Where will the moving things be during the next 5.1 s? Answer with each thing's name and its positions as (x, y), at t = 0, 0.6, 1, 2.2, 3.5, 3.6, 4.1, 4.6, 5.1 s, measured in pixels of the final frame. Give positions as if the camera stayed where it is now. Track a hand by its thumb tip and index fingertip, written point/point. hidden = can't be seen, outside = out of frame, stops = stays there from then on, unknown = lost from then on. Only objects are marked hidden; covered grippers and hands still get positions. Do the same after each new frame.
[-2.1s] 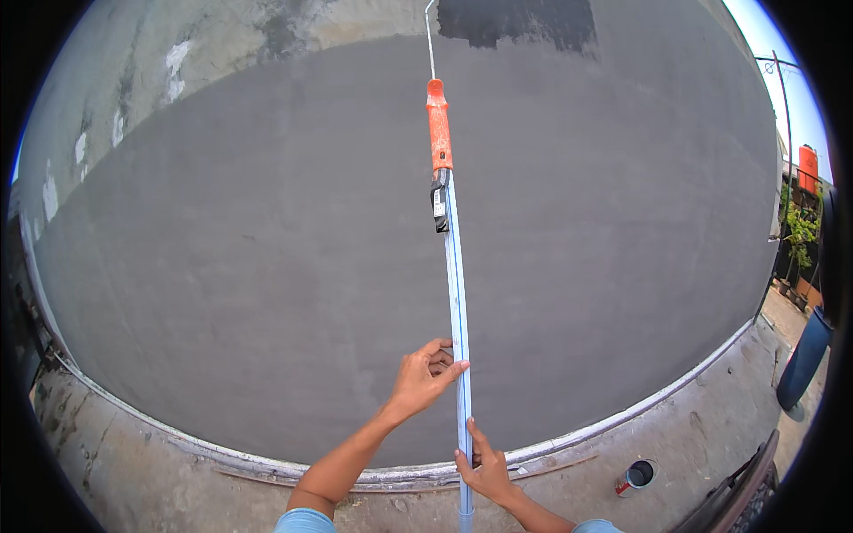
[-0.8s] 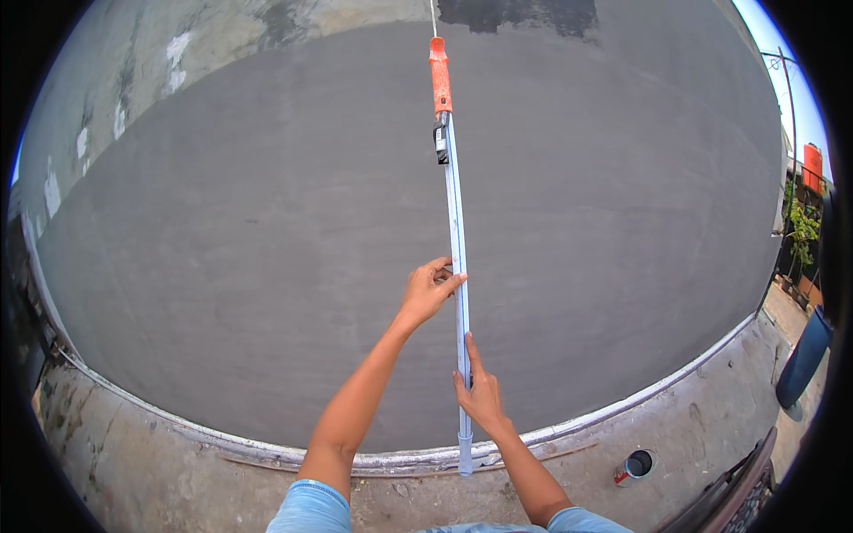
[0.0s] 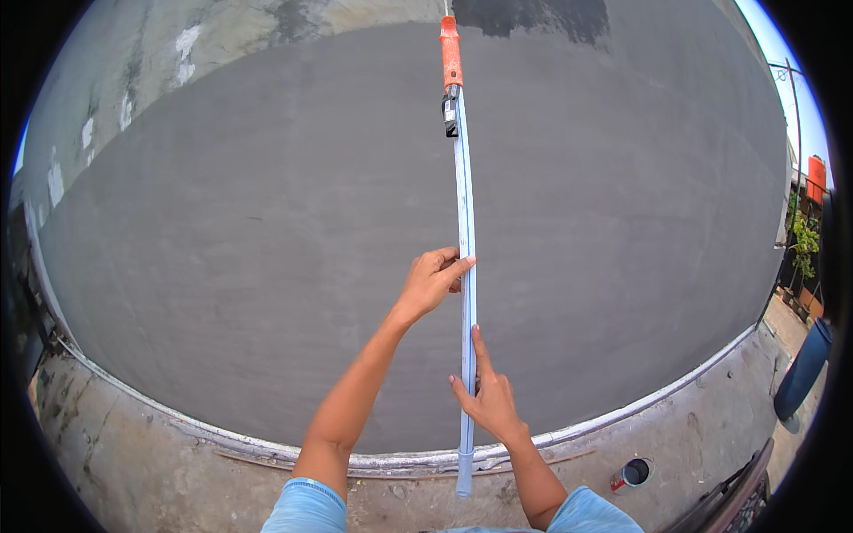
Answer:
paint roller with orange handle on white extension pole: (457, 113) (449, 272) (461, 230) (470, 251) (467, 252) (462, 277) (470, 266) (465, 305) (465, 310)
left hand: (473, 256)/(468, 258) (457, 387)/(450, 386) (472, 372)/(466, 369) (484, 389)/(476, 371) (478, 368)/(473, 350) (474, 390)/(469, 373) (480, 390)/(477, 370) (474, 413)/(470, 398) (476, 415)/(472, 399)
right hand: (456, 380)/(483, 328) (445, 457)/(461, 424) (459, 462)/(476, 425) (470, 467)/(488, 434) (462, 444)/(479, 413) (459, 460)/(475, 431) (465, 467)/(482, 438) (461, 483)/(477, 455) (462, 485)/(477, 458)

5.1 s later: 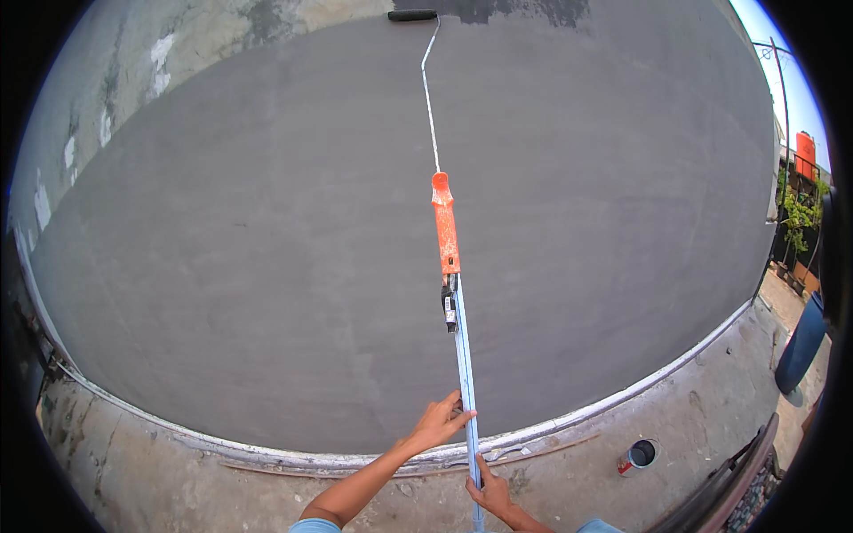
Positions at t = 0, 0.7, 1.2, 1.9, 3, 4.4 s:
paint roller with orange handle on white extension pole: (456, 304) (478, 215) (477, 296) (491, 271) (614, 331) outside
left hand: (474, 410)/(470, 394) (499, 343)/(492, 324) (496, 404)/(493, 384) (509, 384)/(506, 366) (525, 471)/(519, 453) (441, 355)/(432, 324)
right hand: (467, 480)/(480, 452) (484, 427)/(499, 404) (482, 471)/(498, 449) (496, 444)/(501, 435) (558, 427)/(548, 423) (408, 205)/(428, 161)

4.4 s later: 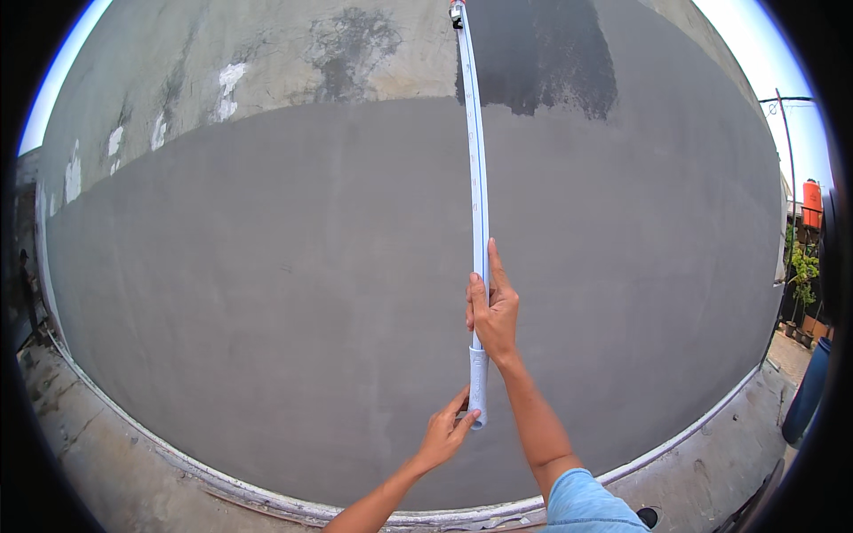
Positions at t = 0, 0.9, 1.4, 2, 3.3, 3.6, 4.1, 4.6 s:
paint roller with orange handle on white extension pole: (461, 17) (465, 6) outside (448, 3) outside outside (466, 6) outside
left hand: (478, 411)/(471, 385) (492, 293)/(481, 270) (488, 296)/(478, 269) (482, 367)/(473, 330) (559, 441)/(550, 338) (539, 301)/(516, 230) (514, 414)/(509, 348) (525, 306)/(508, 237)
right hand: (471, 278)/(490, 242) (476, 162)/(489, 141) (477, 132)/(487, 110) (471, 164)/(479, 134) (528, 115)/(529, 84) (502, 82)/(506, 56) (505, 172)/(516, 141) (498, 89)/(506, 63)

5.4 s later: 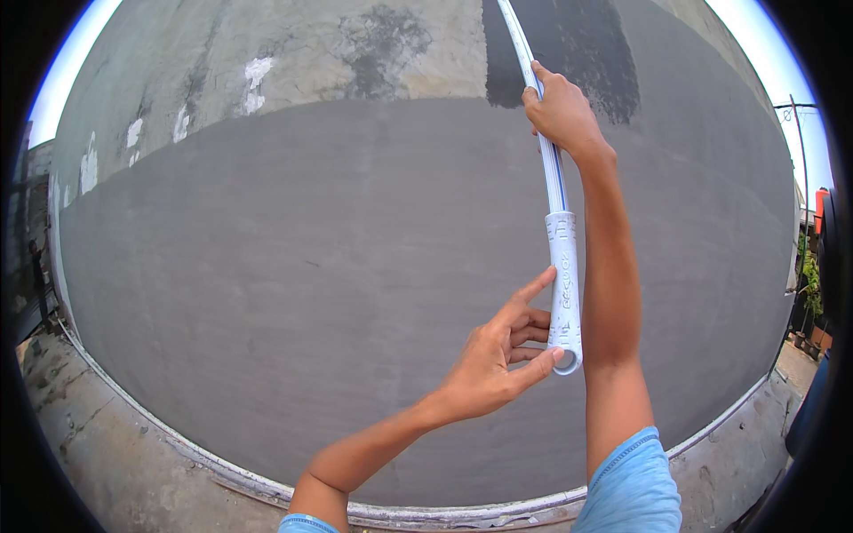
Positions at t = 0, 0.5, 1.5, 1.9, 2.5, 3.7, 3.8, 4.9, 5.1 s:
paint roller with orange handle on white extension pole: (504, 5) (495, 43) (486, 74) (486, 30) (492, 56) (502, 92) (503, 97) (506, 119) (501, 73)
left hand: (562, 353)/(545, 268) (513, 424)/(508, 379) (488, 434)/(487, 400) (524, 498)/(529, 437) (517, 443)/(515, 401) (525, 510)/(524, 458) (523, 519)/(523, 467) (509, 519)/(511, 486) (528, 494)/(527, 462)
right hand: (534, 95)/(539, 69) (518, 234)/(531, 198) (496, 279)/(510, 243) (537, 241)/(547, 200) (522, 258)/(533, 222) (540, 323)/(556, 282) (539, 338)/(554, 296) (530, 394)/(550, 347) (540, 312)/(553, 266)

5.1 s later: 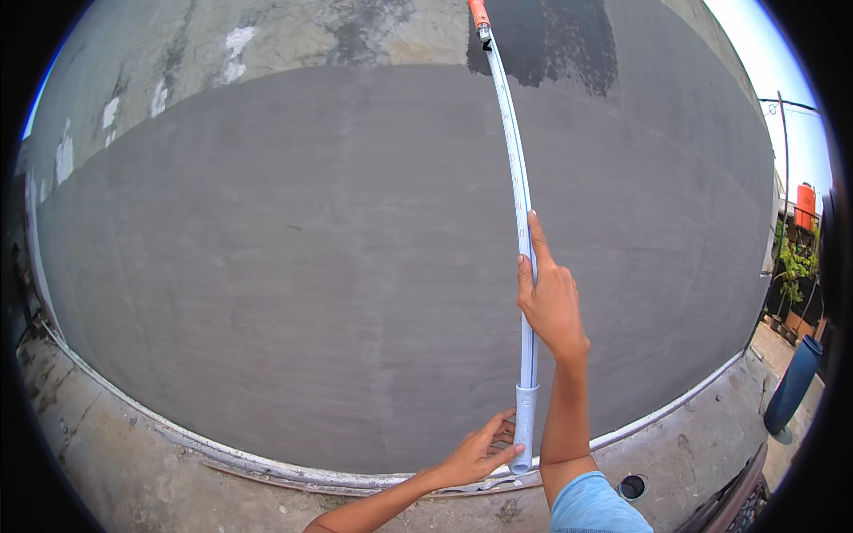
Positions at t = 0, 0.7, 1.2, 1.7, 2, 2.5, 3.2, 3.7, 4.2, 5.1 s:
paint roller with orange handle on white extension pole: (488, 39) (472, 134) (478, 35) (466, 117) (474, 120) (467, 96) (476, 102) (469, 169) (479, 181) (464, 191)
left hand: (520, 443)/(515, 412) (477, 488)/(473, 475) (499, 436)/(496, 430) (474, 451)/(467, 448) (480, 503)/(478, 491) (469, 426)/(460, 426) (480, 478)/(475, 472) (464, 460)/(457, 458) (475, 519)/(473, 509) (464, 517)/(457, 510)
right hand: (522, 260)/(534, 218) (476, 374)/(495, 337) (497, 256)/(513, 212) (471, 340)/(488, 305) (480, 382)/(501, 340) (466, 311)/(483, 276) (476, 357)/(494, 317) (461, 377)/(476, 348) (476, 426)/(494, 393) (459, 432)/(478, 400)

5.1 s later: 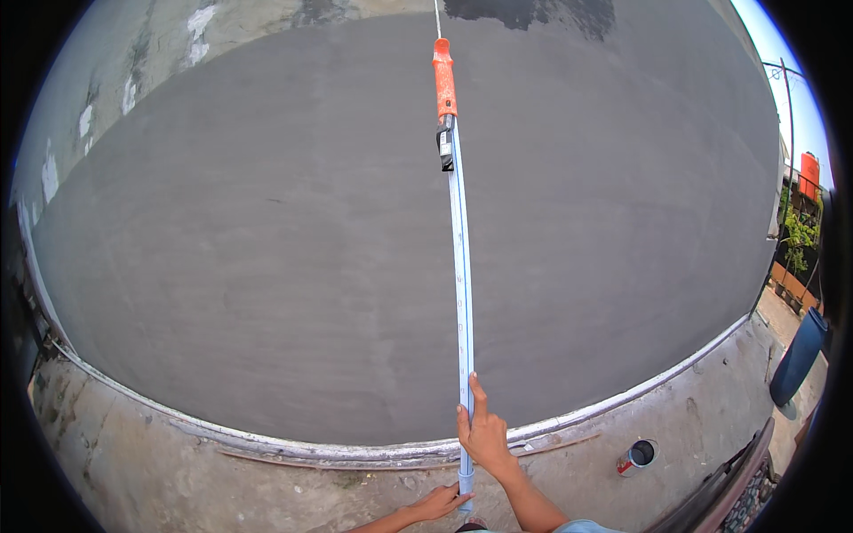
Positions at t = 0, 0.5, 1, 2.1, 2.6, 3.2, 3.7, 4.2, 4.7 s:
paint roller with orange handle on white extension pole: (450, 144) (455, 189) (457, 197) (455, 222) (455, 54) (461, 82) (463, 99) (466, 93) (467, 188)
left hand: (471, 495)/(465, 486) (472, 513)/(473, 502) (478, 513)/(475, 506) (480, 517)/(473, 512) (492, 450)/(476, 453) (500, 461)/(484, 466) (496, 480)/(487, 476) (502, 498)/(496, 489) (487, 470)/(482, 458)
right hand: (459, 410)/(478, 375) (460, 440)/(479, 408) (462, 442)/(482, 409) (463, 457)/(480, 427) (475, 330)/(495, 284) (484, 354)/(504, 311) (482, 281)/(493, 241) (496, 290)/(506, 244) (476, 349)/(488, 315)

